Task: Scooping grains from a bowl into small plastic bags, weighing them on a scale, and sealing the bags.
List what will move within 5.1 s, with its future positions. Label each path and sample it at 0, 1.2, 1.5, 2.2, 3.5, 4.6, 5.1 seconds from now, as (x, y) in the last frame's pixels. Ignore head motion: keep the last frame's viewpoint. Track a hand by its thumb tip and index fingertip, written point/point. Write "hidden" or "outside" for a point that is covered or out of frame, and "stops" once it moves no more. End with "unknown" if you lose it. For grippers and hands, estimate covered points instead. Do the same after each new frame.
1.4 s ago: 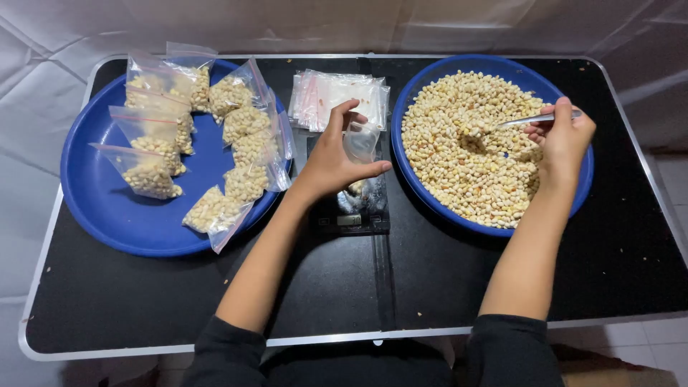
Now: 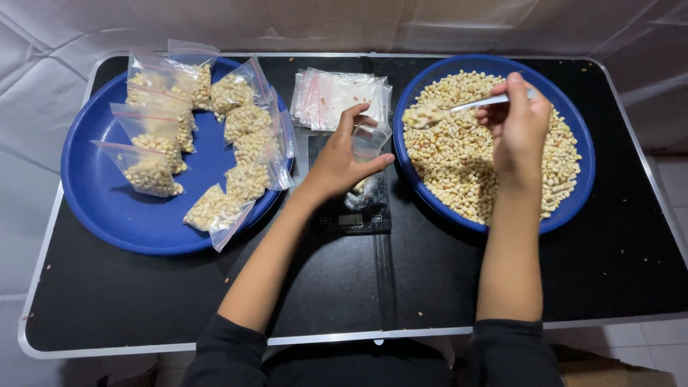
metal spoon: (464, 108) (518, 99) (554, 125) (519, 131) (426, 116) (569, 100) (596, 140)
left hand: (392, 158)/(369, 108) (392, 159)/(367, 106) (389, 162)/(363, 110) (390, 164)/(365, 110) (392, 162)/(365, 105) (390, 172)/(367, 108) (330, 115)/(364, 116)
right hand: (512, 78)/(494, 92) (579, 70)/(554, 88) (603, 105)/(585, 118) (558, 114)/(538, 124) (469, 83)/(451, 100) (623, 107)/(597, 106) (647, 140)/(631, 135)

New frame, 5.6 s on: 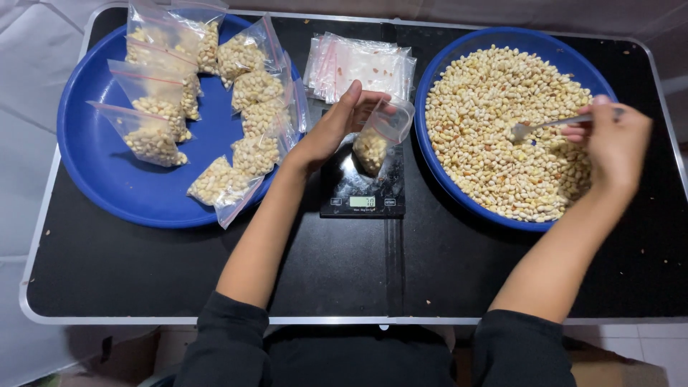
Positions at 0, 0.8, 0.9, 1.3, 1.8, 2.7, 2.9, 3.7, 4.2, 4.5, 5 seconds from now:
metal spoon: (561, 121) (558, 112) (561, 108) (516, 89) (412, 110) (578, 128) (560, 121) (561, 110) (559, 93) (487, 90) (521, 84)
right hand: (600, 97)/(579, 111) (617, 83)/(587, 98) (623, 81)/(592, 97) (583, 54)/(554, 74) (416, 106)/(413, 113) (625, 100)/(598, 117) (598, 93)/(574, 111) (626, 77)/(591, 97) (630, 59)/(592, 79) (554, 54)/(519, 72) (588, 84)/(558, 78)

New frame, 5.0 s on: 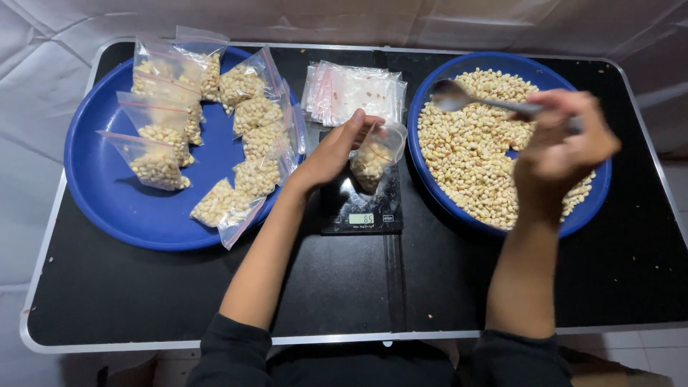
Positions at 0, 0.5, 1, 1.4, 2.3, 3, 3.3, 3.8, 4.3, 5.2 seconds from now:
metal spoon: (500, 104) (577, 111) (522, 112) (534, 117) (424, 130) (590, 110) (584, 116) (513, 145) (524, 140) (524, 140)
left hand: (361, 113)/(388, 124) (362, 113)/(387, 123) (360, 115)/(385, 124) (359, 115)/(385, 123) (365, 115)/(390, 127) (362, 116)/(388, 126) (363, 115)/(389, 126) (363, 116)/(385, 121) (366, 116)/(383, 122) (368, 120)/(377, 113)
right hand: (558, 103)/(532, 98) (634, 80)/(607, 100) (553, 85)/(534, 103) (585, 90)/(557, 105) (447, 107)/(436, 120) (666, 81)/(632, 100) (658, 83)/(625, 104) (529, 110)/(521, 136) (494, 102)/(500, 96) (402, 153)/(403, 155)

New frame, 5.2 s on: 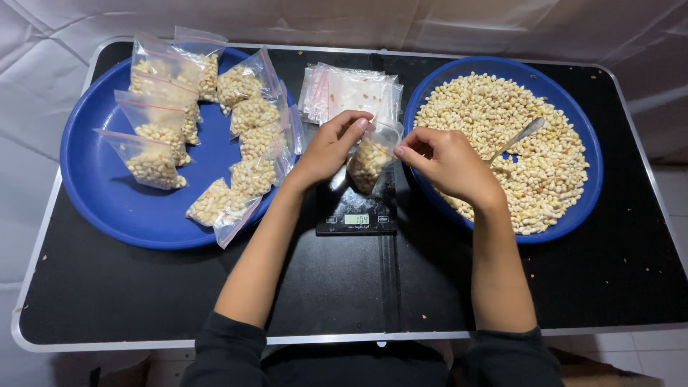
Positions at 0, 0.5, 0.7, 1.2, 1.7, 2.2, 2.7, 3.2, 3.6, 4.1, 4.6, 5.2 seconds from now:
small zip bag of grains: (372, 155) (365, 162) (372, 154) (372, 164) (363, 172) (362, 172) (361, 171) (366, 174) (368, 174) (368, 176) (367, 172) (365, 168)
left hand: (365, 120)/(374, 114) (357, 131)/(360, 127) (350, 131)/(352, 128) (348, 152)/(349, 152) (337, 165)/(336, 162) (340, 162)/(342, 152) (343, 154)/(345, 144) (376, 173)/(381, 150) (374, 166)/(379, 152) (378, 164)/(384, 149) (370, 162)/(375, 128) (341, 157)/(344, 122)
right hand: (398, 154)/(399, 156) (388, 156)/(391, 155) (405, 146)/(408, 147) (404, 150)/(405, 149) (393, 157)/(392, 156) (396, 159)/(392, 153) (396, 161)/(391, 153) (390, 164)/(387, 160) (385, 162)/(385, 158) (384, 163)/(385, 160) (385, 159)/(389, 157) (394, 156)/(397, 154)

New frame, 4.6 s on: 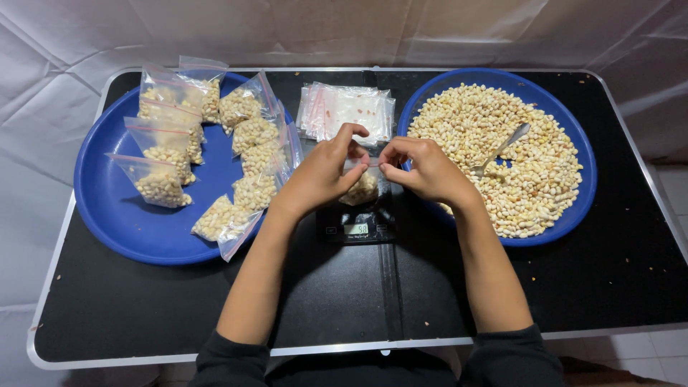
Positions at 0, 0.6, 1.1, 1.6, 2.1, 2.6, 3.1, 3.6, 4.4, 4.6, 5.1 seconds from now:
left hand: (364, 172)/(367, 140) (336, 168)/(337, 135) (332, 168)/(335, 138) (349, 175)/(353, 144) (366, 177)/(361, 172) (369, 174)/(364, 169) (369, 175)/(360, 170) (358, 175)/(347, 172) (358, 178)/(349, 173) (361, 178)/(351, 174) (352, 180)/(344, 176)
right hand: (379, 169)/(382, 167) (387, 165)/(390, 163) (390, 168)/(390, 165) (389, 171)/(390, 167) (383, 174)/(384, 169) (376, 173)/(378, 170) (371, 174)/(375, 171) (372, 173)/(377, 170) (366, 176)/(370, 170) (363, 178)/(367, 173) (368, 177)/(372, 174)

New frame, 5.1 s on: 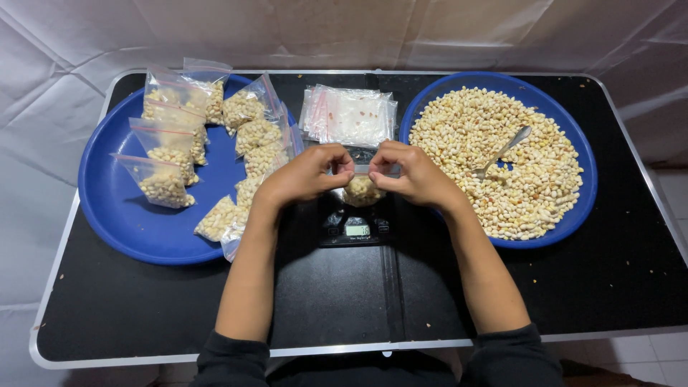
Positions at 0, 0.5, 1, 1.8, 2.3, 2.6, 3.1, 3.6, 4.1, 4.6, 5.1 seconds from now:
small zip bag of grains: (361, 186) (362, 184) (368, 174) (157, 200) (151, 201) (149, 207) stops
empty clear zip bag: hidden hidden hidden hidden hidden hidden (351, 116) (355, 115) (354, 110) (349, 100) (390, 88)
left hand: (354, 181)/(346, 177) (346, 178)/(343, 175) (356, 163)/(350, 156) (138, 188)/(138, 194) (128, 192)/(133, 191) (119, 196)/(93, 180) (295, 119)/(292, 121) (333, 118)/(314, 98) (324, 99)/(320, 92) (328, 91)/(335, 93) (401, 135)/(396, 126)
right hand: (370, 178)/(374, 175) (373, 177)/(377, 175) (382, 167)/(383, 164) (491, 114)/(485, 110) (531, 112)/(521, 107) (535, 109)/(524, 107) (559, 103)/(564, 116) (566, 105)/(564, 121) (561, 106)/(561, 119) (543, 109)/(541, 121) (414, 130)/(420, 113)

